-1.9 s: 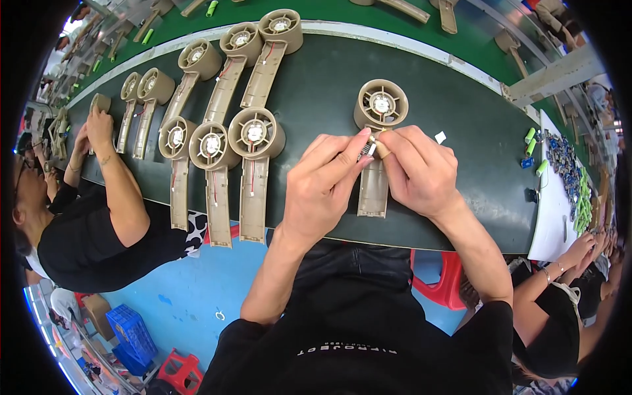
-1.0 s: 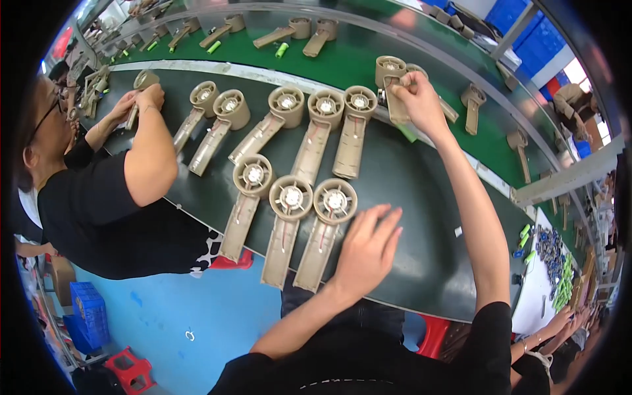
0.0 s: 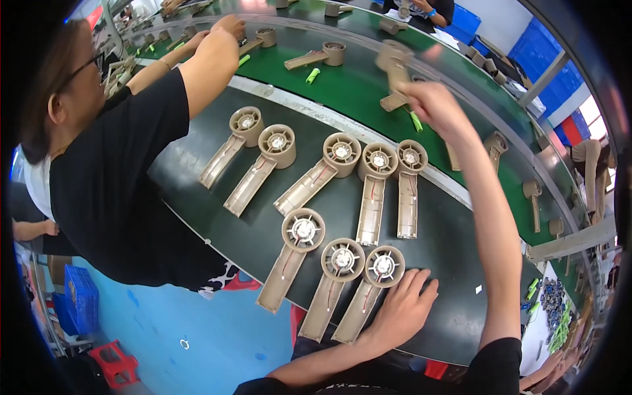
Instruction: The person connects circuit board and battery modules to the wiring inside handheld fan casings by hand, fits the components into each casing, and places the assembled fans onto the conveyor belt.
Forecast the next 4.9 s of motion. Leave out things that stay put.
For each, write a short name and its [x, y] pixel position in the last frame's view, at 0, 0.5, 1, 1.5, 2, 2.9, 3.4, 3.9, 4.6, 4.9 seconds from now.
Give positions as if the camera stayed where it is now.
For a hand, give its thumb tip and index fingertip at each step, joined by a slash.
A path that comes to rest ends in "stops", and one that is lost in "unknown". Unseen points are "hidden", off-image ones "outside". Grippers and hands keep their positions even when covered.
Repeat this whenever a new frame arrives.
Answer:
tan fan casing: [396, 67] [442, 270] [441, 274] [462, 287] [462, 287] [453, 288] [455, 293] [458, 293] [460, 293] [459, 286]
circuit board with green battery: [527, 300] [527, 300] [524, 298] [519, 315] [452, 308] [452, 288] [449, 288] [450, 288] [450, 288] [446, 277]
left hand: [432, 296]/[434, 279] [437, 290]/[438, 258] [433, 290]/[437, 253] [461, 312]/[483, 295] [441, 303]/[449, 283] [434, 287]/[443, 272] [433, 293]/[446, 275] [432, 288]/[447, 275] [435, 290]/[451, 277] [434, 283]/[445, 261]
right hand: [400, 88]/[409, 106] [439, 310]/[429, 309] [517, 296]/[529, 290] [510, 312]/[521, 305] [474, 291]/[474, 280] [448, 286]/[445, 282] [448, 285]/[443, 283] [451, 283]/[453, 279] [452, 285]/[456, 282] [451, 273]/[468, 251]

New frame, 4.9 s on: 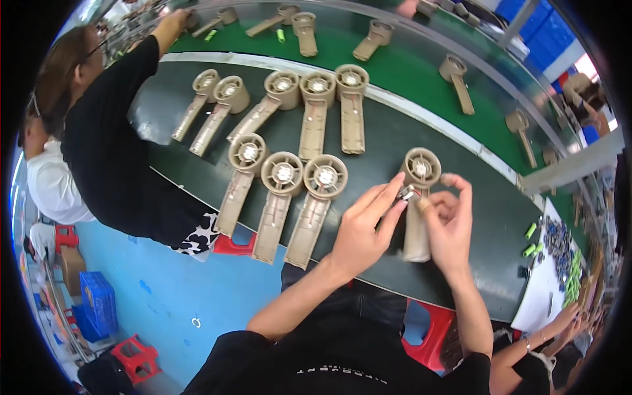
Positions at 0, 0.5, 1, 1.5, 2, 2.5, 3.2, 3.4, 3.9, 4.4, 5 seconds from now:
tan fan casing: [419, 199] [402, 48] [375, 37] stops
tan fan casing: [304, 33] [304, 33] [289, 28] [413, 161] [427, 203] [437, 201] stops
circuit board with green battery: [406, 194] [390, 48] [385, 61] stops
circuit board with green battery: hidden hidden hidden hidden [530, 221] [465, 213] [465, 213] [448, 227] [405, 259] [493, 256] [370, 198]
circuit board with green battery: hidden hidden hidden hidden [530, 221] [476, 226] [504, 216] [492, 220] [458, 200] [461, 219] [461, 219]
left hand: [398, 205]/[402, 176] [400, 212]/[400, 195] [400, 223]/[403, 204] [403, 207]/[396, 175] [403, 222]/[399, 174] [401, 217]/[399, 197] [418, 217]/[428, 203] [451, 230]/[473, 207] [456, 209]/[459, 192] [453, 227]/[471, 206] [405, 213]/[413, 201]
right hand: [422, 197]/[439, 172] [409, 48]/[423, 42] [294, 36]/[301, 42] [423, 199]/[421, 191] [526, 220]/[531, 223] [474, 236]/[477, 229] [499, 225]/[520, 199] [489, 229]/[514, 193] [413, 266]/[425, 259] [523, 246]/[509, 236] [454, 213]/[447, 203]

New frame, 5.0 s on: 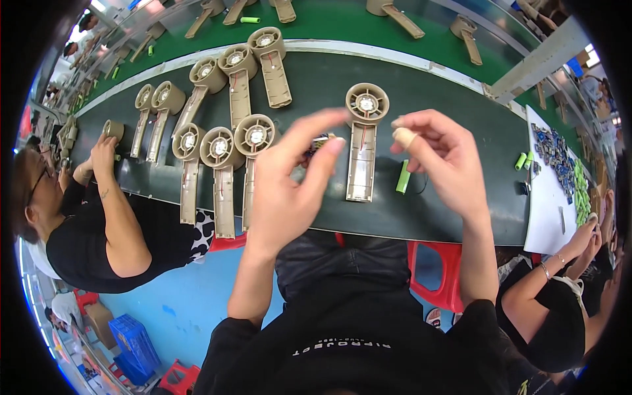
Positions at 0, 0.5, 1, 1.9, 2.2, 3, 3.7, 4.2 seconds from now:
tan fan casing: [363, 138] [363, 139] [366, 142] [360, 139] [362, 136] [279, 4] [209, 13] [209, 13]
tan fan casing: [283, 8] [283, 8] [283, 8] [283, 8] [283, 8] [283, 8] [204, 15] [141, 58]
circuit board with green battery: [318, 146] [333, 148] [352, 145] [355, 146] [360, 147] [304, 35] [234, 22] [196, 20]
left hand: [338, 146]/[344, 131] [344, 146]/[342, 144] [350, 155]/[349, 132] [351, 156]/[353, 130] [351, 158]/[356, 131] [341, 148]/[311, 106] [362, 166]/[359, 134] [383, 171]/[376, 139]
right hand: [404, 132]/[395, 125] [369, 146]/[361, 138] [367, 144]/[364, 143] [370, 144]/[366, 135] [373, 144]/[367, 135] [308, 6]/outside [222, 18]/[231, 18] [155, 62]/[156, 62]

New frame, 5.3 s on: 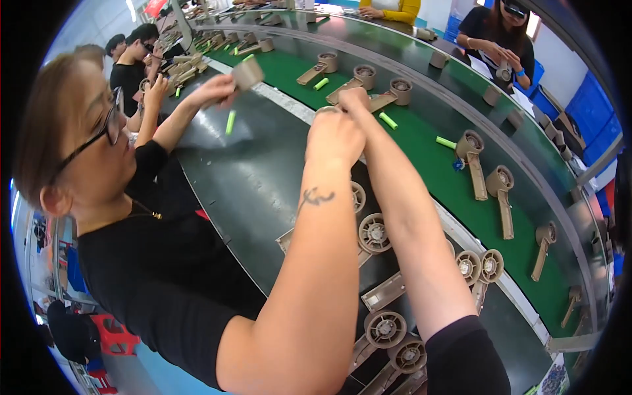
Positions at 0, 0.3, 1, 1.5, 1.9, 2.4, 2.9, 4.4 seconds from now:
tan fan casing: [354, 84] [359, 75] [479, 369] [482, 383] [482, 383] [474, 367] [474, 374] [477, 386]
circuit board with green battery: [488, 387] [488, 387] [488, 387] [490, 391] outside [468, 382] [473, 384] [475, 394]
left hand: [349, 137]/[347, 140] [351, 170]/[355, 163] [473, 365]/[482, 335] [476, 384]/[492, 369] [475, 387]/[487, 380] [465, 367]/[464, 364] [459, 372]/[471, 360] [455, 373]/[473, 368]
right hand: [340, 96]/[346, 101] [366, 80]/[365, 86] [456, 384]/[450, 383] [480, 382]/[502, 374] [485, 390]/[496, 380] [468, 369]/[473, 361] [471, 369]/[470, 367] [470, 372]/[473, 372]

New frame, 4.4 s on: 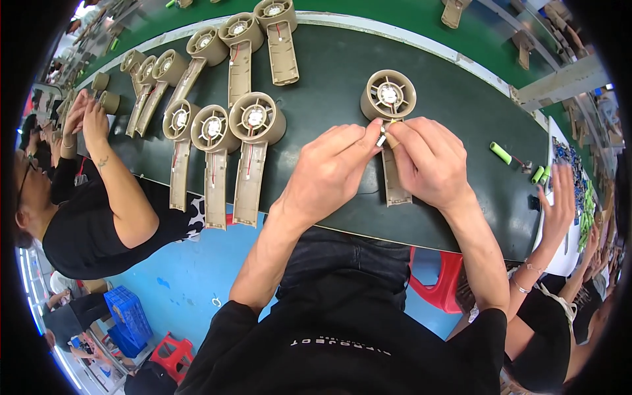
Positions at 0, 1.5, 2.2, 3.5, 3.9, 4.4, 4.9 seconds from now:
tan fan casing: [392, 133] outside stops
tan fan casing: outside outside outside [387, 120] [387, 120] [388, 121] [385, 135]
circuit board with green battery: [381, 138] outside stops
circuit board with green battery: [512, 158] hidden hidden [432, 181] [360, 124] [345, 121] [368, 125]
left hand: [373, 150]/[383, 123] [371, 148]/[368, 123] [362, 148]/[361, 121] [420, 191]/[439, 113] [372, 141]/[378, 128] [369, 115]/[374, 115] [365, 136]/[366, 110]
right hand: [399, 139]/[393, 130] outside outside [450, 198]/[455, 161] [409, 132]/[403, 116] [389, 124]/[386, 111] [390, 124]/[389, 117]

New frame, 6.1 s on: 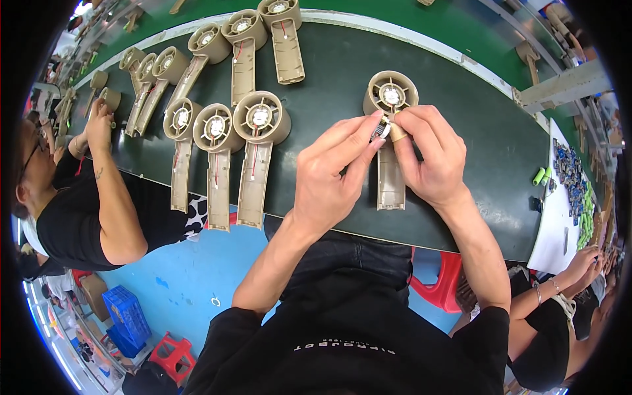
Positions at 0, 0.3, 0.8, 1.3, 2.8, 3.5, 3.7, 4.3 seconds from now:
tan fan casing: [391, 136] [392, 136] [380, 107] outside outside outside outside hidden
tan fan casing: outside outside outside outside outside [424, 137] stops
circuit board with green battery: [380, 130] [387, 130] [356, 105] outside hidden outside outside hidden
circuit board with green battery: hidden hidden hidden hidden hidden [540, 173] [531, 170] [391, 155]
left hand: [377, 141]/[381, 112] [377, 141]/[386, 116] [354, 122]/[337, 78] [375, 138]/[363, 104] [376, 156]/[375, 132] [400, 169]/[387, 115] [387, 160]/[382, 122] [407, 162]/[421, 127]
right hand: [397, 126]/[397, 117] [400, 126]/[401, 118] [390, 97]/[407, 80] outside outside [529, 179]/[535, 179] [532, 176]/[538, 171] [467, 160]/[462, 127]

